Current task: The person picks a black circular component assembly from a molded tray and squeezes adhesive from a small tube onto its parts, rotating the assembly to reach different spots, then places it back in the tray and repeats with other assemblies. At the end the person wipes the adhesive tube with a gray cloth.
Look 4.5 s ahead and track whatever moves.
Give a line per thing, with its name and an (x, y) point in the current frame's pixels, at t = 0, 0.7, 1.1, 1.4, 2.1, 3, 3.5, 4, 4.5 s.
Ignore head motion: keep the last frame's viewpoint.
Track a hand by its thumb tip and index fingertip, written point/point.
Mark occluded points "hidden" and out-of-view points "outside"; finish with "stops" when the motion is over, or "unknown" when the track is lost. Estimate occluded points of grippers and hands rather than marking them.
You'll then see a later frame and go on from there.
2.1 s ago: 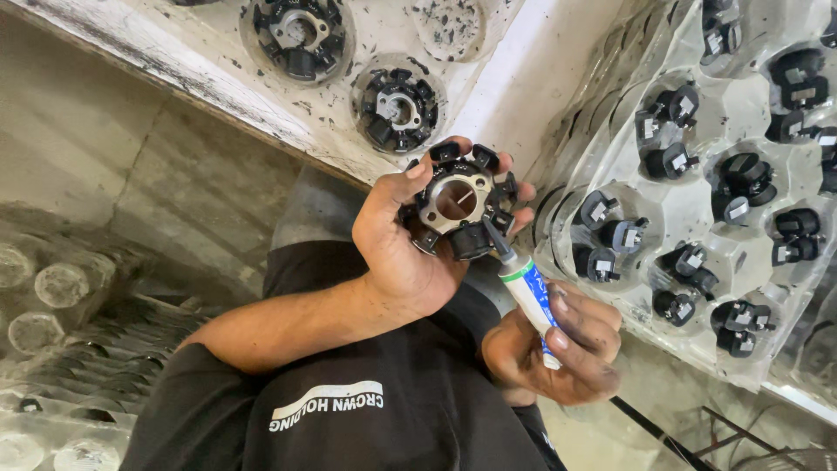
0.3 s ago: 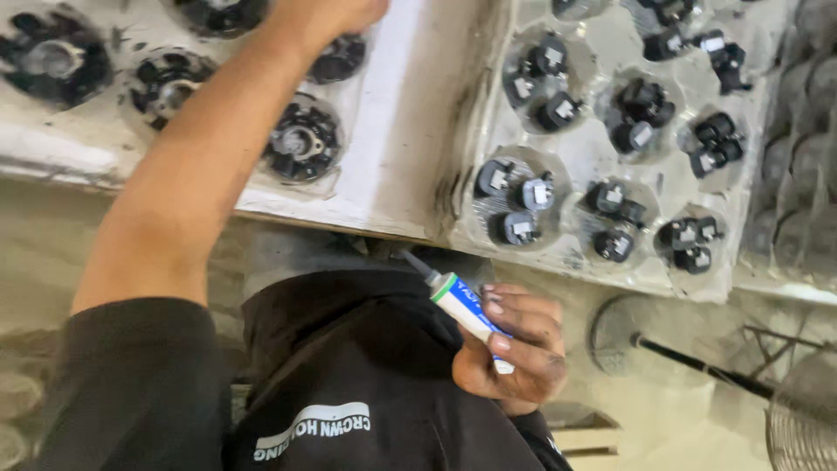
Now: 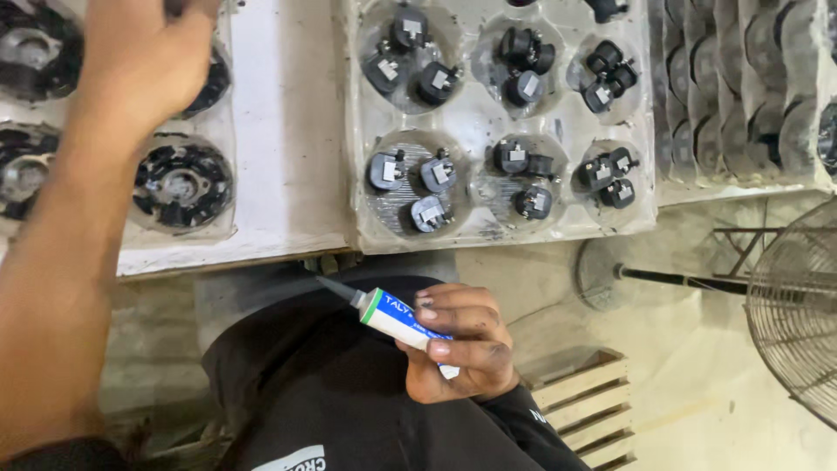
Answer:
white and blue adhesive tube: (399, 319) (387, 307) (407, 312) (391, 313) (382, 310) (380, 295) (369, 285) (397, 307) (452, 281)
black circular stator assembly: hidden (218, 270) (238, 278) (234, 273) (225, 259) (259, 244) (253, 237) hidden hidden
right hand: (399, 330)/(442, 342) (397, 328)/(432, 322) (417, 326)/(453, 320) (397, 312)/(436, 327) (391, 310)/(421, 324) (383, 304)/(427, 313) (374, 290)/(412, 301) (401, 312)/(443, 320) (452, 291)/(500, 299)

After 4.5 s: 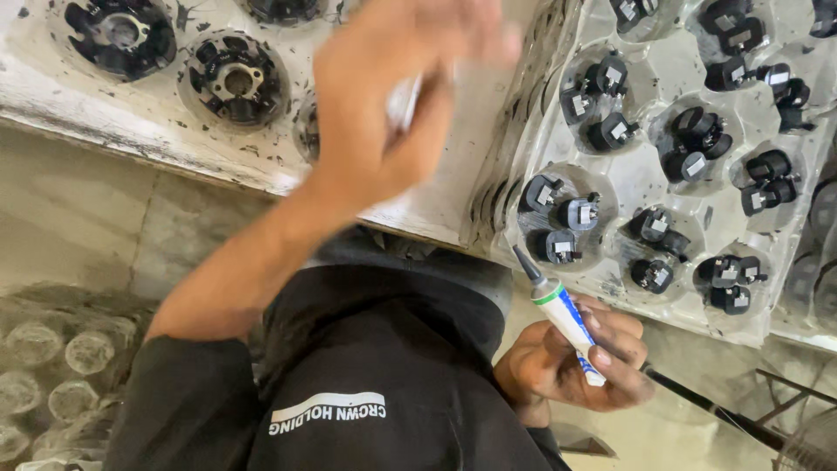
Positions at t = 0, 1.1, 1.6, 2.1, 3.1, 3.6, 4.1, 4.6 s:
white and blue adhesive tube: (564, 318) (588, 351) (580, 343) (597, 328) (501, 324) (492, 314) (493, 309) (498, 301)
black circular stator assembly: hidden hidden hidden outside (409, 234) (417, 219) stops
right hand: (563, 327)/(606, 353) (594, 361)/(626, 388) (576, 351)/(614, 377) (605, 343)/(640, 360) (506, 313)/(539, 352) (501, 309)/(528, 341) (496, 313)/(532, 338) (512, 303)/(545, 334)

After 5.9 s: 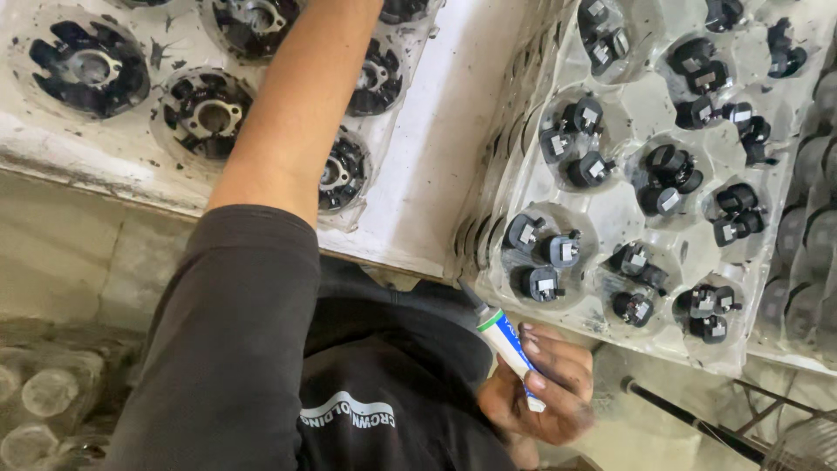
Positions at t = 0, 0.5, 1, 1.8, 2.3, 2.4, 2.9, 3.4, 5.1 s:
white and blue adhesive tube: (505, 344) (514, 346) (536, 350) (480, 353) (463, 352) (464, 354) (466, 351) (492, 351) (527, 320)
black circular stator assembly: hidden hidden hidden (322, 289) (337, 316) (340, 312) (346, 292) (361, 268) outside
right hand: (508, 348)/(544, 374) (513, 346)/(553, 372) (539, 364)/(578, 382) (485, 375)/(526, 381) (476, 358)/(503, 385) (475, 357)/(498, 382) (479, 350)/(505, 380) (498, 341)/(529, 379) (524, 327)/(567, 342)

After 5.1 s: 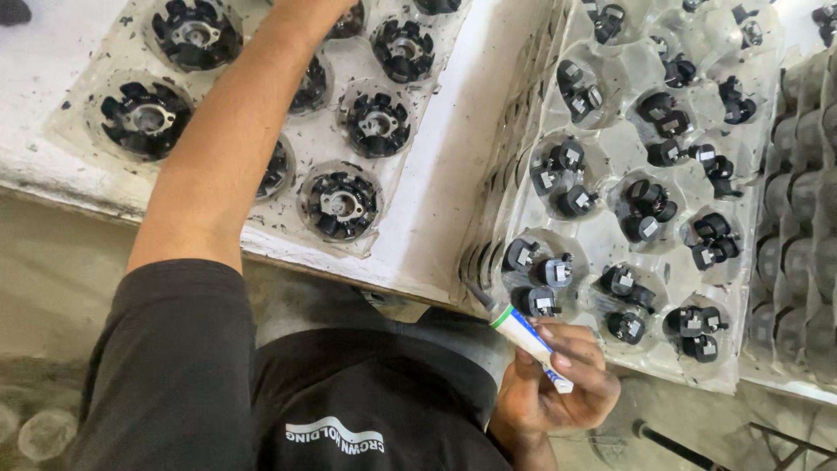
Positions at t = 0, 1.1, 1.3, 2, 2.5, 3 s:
white and blue adhesive tube: (526, 338) (496, 322) (490, 332) (494, 373) (491, 366) (495, 361)
black circular stator assembly: hidden (382, 192) (399, 232) (434, 310) (433, 287) (405, 275)
left hand: (410, 4)/outside (331, 198)/(386, 144) (340, 226)/(396, 159) (424, 326)/(453, 277) (404, 285)/(446, 258) (352, 258)/(398, 232)
right hand: (523, 345)/(564, 358) (496, 333)/(540, 337) (486, 339)/(529, 347) (506, 372)/(530, 401) (506, 370)/(529, 394) (502, 360)/(537, 393)

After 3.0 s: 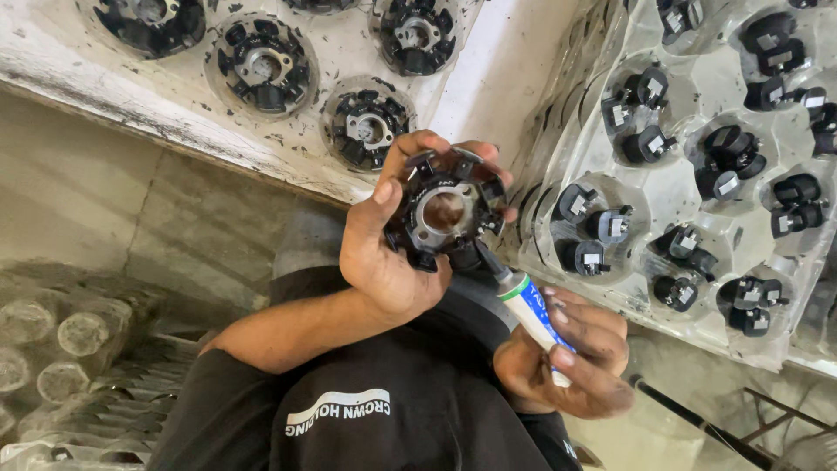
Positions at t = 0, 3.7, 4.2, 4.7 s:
white and blue adhesive tube: (532, 314) (522, 287) (525, 283) (542, 294)
right hand: (541, 313)/(576, 352) (519, 292)/(540, 321) (524, 286)/(545, 319) (544, 293)/(574, 327)

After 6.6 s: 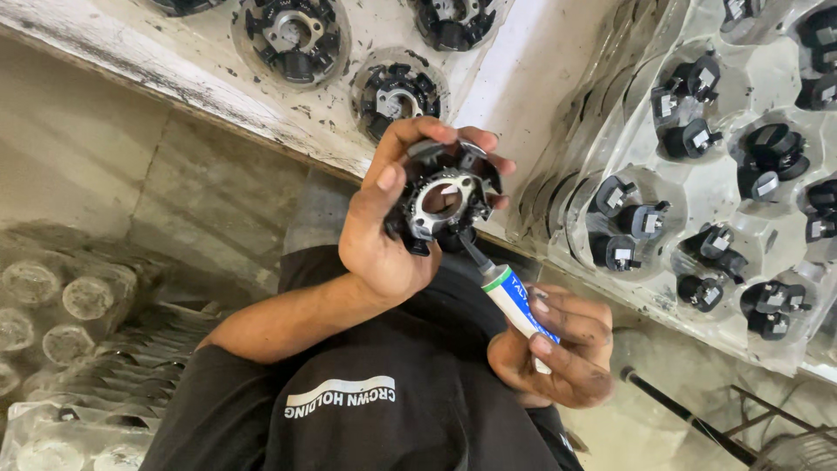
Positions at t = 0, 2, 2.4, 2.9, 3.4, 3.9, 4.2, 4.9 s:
white and blue adhesive tube: (515, 306) (560, 264) (543, 276) (549, 256) (566, 288) (553, 297) (522, 319) (513, 318)
black circular stator assembly: hidden hidden hidden hidden outside (440, 169) (464, 224) (473, 235)
right hand: (521, 303)/(552, 336) (555, 271)/(570, 294) (544, 281)/(553, 303) (544, 260)/(556, 285) (564, 287)/(586, 317) (549, 305)/(587, 314) (528, 322)/(565, 344) (517, 320)/(543, 344)

